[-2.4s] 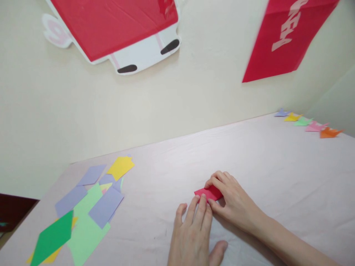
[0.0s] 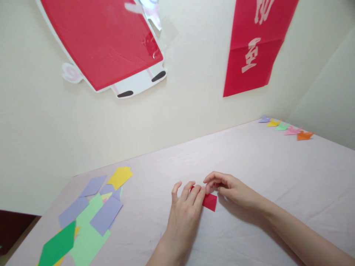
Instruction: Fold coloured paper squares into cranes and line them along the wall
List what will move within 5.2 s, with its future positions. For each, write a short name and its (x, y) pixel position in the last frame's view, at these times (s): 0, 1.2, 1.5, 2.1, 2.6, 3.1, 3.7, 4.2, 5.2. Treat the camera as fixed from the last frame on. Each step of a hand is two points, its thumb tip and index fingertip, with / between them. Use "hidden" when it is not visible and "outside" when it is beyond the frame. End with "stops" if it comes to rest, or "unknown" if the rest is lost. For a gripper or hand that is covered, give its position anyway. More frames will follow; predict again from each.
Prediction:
red paper square: (205, 199) (205, 209) (201, 209) (198, 206) stops
left hand: (201, 199)/(207, 189) (198, 210)/(200, 210) (198, 226)/(199, 214) (198, 234)/(198, 211) (213, 248)/(202, 215) (213, 243)/(201, 214) (215, 244)/(202, 215) (217, 243)/(203, 216) (191, 235)/(185, 215)
right hand: (222, 194)/(205, 185) (216, 199)/(205, 206) (212, 203)/(205, 206) (200, 201)/(201, 204) (198, 198)/(197, 205) (198, 198)/(197, 204) (198, 197)/(197, 205) (204, 207)/(196, 204) (214, 209)/(197, 199)

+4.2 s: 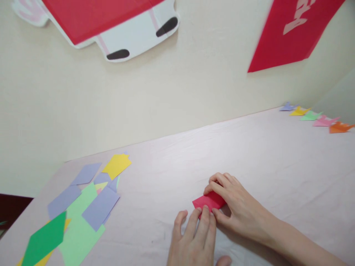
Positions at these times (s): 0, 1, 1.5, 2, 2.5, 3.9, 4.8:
red paper square: (209, 202) (211, 204) (211, 203) (220, 211) (217, 211) (209, 184) (206, 189)
left hand: (233, 250)/(215, 215) (199, 236)/(193, 213) (203, 213)/(202, 197) (203, 213)/(204, 191) (209, 219)/(209, 195) (204, 181)/(205, 178) (215, 191)/(209, 178)
right hand: (216, 206)/(207, 202) (229, 209)/(208, 197) (227, 209)/(211, 202) (214, 200)/(215, 205) (216, 207)/(212, 205) (222, 185)/(216, 170) (220, 188)/(219, 191)

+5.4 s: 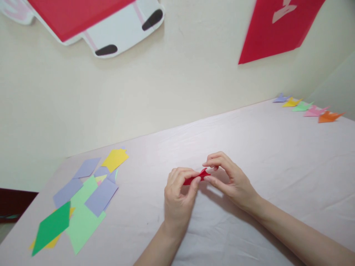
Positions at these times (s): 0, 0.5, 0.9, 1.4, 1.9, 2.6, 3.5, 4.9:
red paper square: (197, 177) (199, 180) (200, 172) (204, 167) (204, 171) (203, 183) (204, 177) (205, 182)
left hand: (199, 178)/(201, 176) (197, 177)/(200, 179) (201, 179)/(202, 184) (198, 177)/(201, 182) (197, 179)/(202, 179) (198, 176)/(199, 183) (206, 179)/(206, 185) (200, 204)/(209, 189)
right hand: (206, 175)/(203, 170) (204, 176)/(204, 180) (208, 174)/(212, 179) (207, 176)/(202, 171) (207, 174)/(203, 176) (203, 179)/(202, 179) (204, 172)/(205, 176) (212, 179)/(208, 185)

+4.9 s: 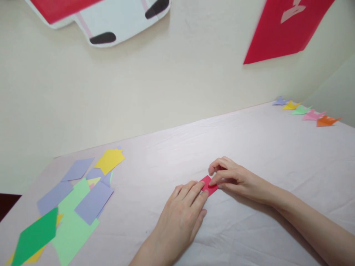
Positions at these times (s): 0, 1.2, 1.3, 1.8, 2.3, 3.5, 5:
red paper square: (209, 185) (207, 187) (207, 186) (207, 186) (208, 186) (209, 186) (200, 196)
left hand: (203, 209)/(212, 194) (204, 211)/(214, 202) (204, 211)/(213, 202) (205, 210)/(216, 196) (206, 210)/(216, 197) (210, 221)/(215, 196) (191, 200)/(202, 194)
right hand: (216, 183)/(211, 189) (209, 181)/(210, 184) (209, 181)/(210, 185) (208, 181)/(210, 185) (208, 178)/(207, 178) (212, 179)/(207, 173) (204, 190)/(202, 194)

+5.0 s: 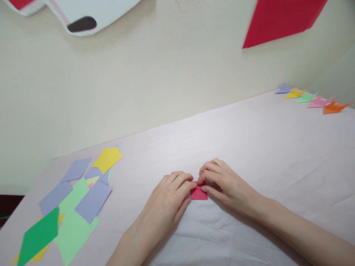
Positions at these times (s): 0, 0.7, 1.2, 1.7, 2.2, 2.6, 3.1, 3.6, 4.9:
left hand: (189, 196)/(201, 189) (195, 196)/(199, 194) (200, 198)/(204, 195) (197, 191)/(198, 198) (196, 188)/(197, 195) (194, 186)/(195, 192) (194, 187)/(195, 192) (194, 188)/(195, 191) (195, 186)/(199, 189)
right hand: (203, 185)/(200, 190) (203, 188)/(198, 191) (206, 189)/(204, 192) (206, 189)/(210, 193) (206, 186)/(210, 192) (206, 184)/(211, 190) (206, 183)/(211, 191) (206, 185)/(211, 191) (206, 183)/(201, 188)

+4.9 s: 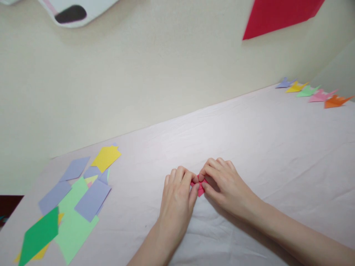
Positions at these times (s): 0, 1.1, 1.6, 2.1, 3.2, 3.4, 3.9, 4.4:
red paper square: (199, 187) (199, 186) (199, 187) (200, 187) (195, 178) (196, 174) (199, 178) (200, 179)
left hand: (195, 183)/(199, 186) (195, 188)/(198, 186) (188, 195)/(197, 186) (189, 192)/(200, 181) (187, 175)/(195, 176) (187, 178)/(198, 174) (190, 181)/(202, 175) (196, 187)/(202, 178)
right hand: (205, 180)/(201, 184) (208, 184)/(201, 186) (214, 185)/(200, 185) (219, 191)/(200, 183) (210, 173)/(201, 178) (205, 173)/(195, 178) (206, 172)/(200, 176) (213, 176)/(205, 181)

